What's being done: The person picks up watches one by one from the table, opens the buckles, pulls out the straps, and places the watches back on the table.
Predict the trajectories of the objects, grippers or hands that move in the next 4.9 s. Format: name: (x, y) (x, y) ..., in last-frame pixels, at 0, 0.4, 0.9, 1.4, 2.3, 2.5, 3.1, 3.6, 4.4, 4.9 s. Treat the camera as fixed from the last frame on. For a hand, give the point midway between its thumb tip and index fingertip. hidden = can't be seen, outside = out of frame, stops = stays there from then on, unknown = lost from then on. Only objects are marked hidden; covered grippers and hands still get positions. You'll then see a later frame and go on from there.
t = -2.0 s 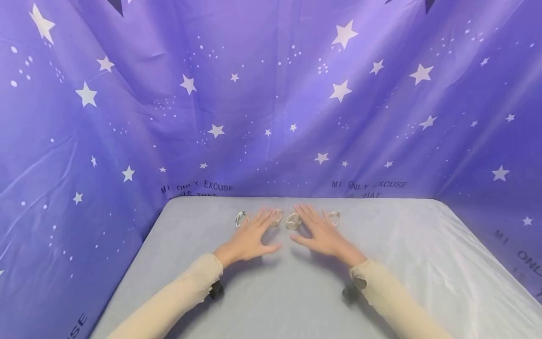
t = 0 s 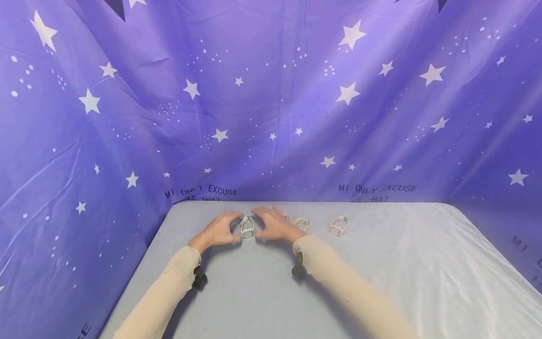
pale green strap wristwatch: (247, 227) (247, 227) (247, 228) (246, 227) (251, 224) (256, 223) (275, 222) (287, 229) (290, 237) (294, 237)
left hand: (245, 227) (245, 228) (245, 229) (245, 228) (251, 227) (256, 225) (274, 225) (285, 233) (293, 235) (295, 236)
right hand: (257, 223) (256, 224) (254, 227) (253, 226) (257, 225) (262, 222) (284, 224) (297, 232) stops

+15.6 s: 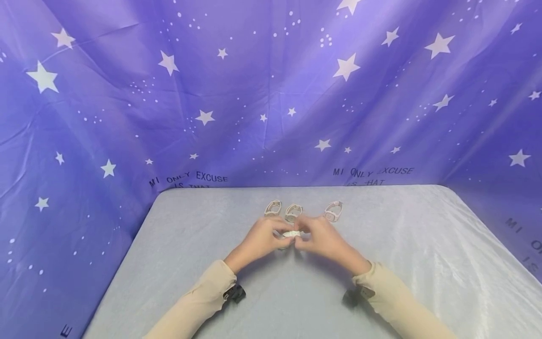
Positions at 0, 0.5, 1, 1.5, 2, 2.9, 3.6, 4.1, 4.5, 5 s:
left hand: (298, 236) (300, 237) (300, 236) (300, 235) (299, 234) (299, 235) (296, 232) (297, 230) (296, 228) (296, 221)
right hand: (300, 237) (301, 237) (300, 238) (301, 237) (299, 234) (303, 237) (294, 231) (296, 228) (296, 226) (296, 218)

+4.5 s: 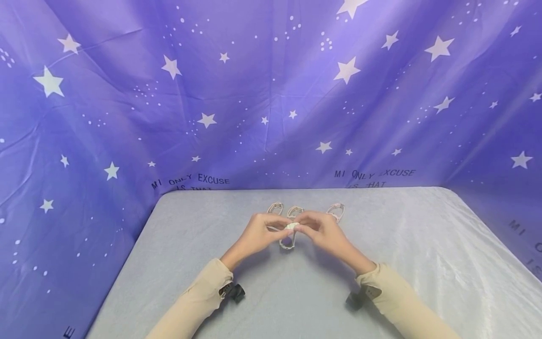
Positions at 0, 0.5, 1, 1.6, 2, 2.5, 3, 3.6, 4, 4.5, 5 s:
left hand: (297, 230) (298, 223) (297, 222) (296, 220) (296, 219) (294, 219) (297, 222) stops
right hand: (297, 228) (298, 220) (297, 220) (297, 218) (298, 218) (299, 215) (296, 217) (301, 211) (300, 212) (296, 216) (295, 217)

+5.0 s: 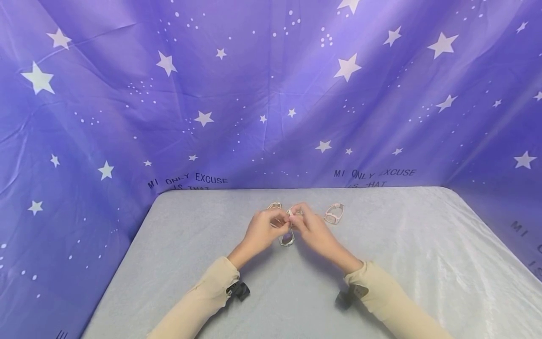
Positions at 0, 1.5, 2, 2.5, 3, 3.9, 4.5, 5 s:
pale green strap wristwatch: (287, 230) (288, 230) (288, 230) (287, 229) (287, 229) (285, 227) (285, 224) (281, 218)
left hand: (293, 224) (289, 228) (292, 229) (291, 230) (291, 230) (284, 219) (280, 215) (274, 204)
right hand: (294, 218) (295, 217) (293, 218) (290, 229) (293, 231) (296, 229) (299, 223) (295, 214)

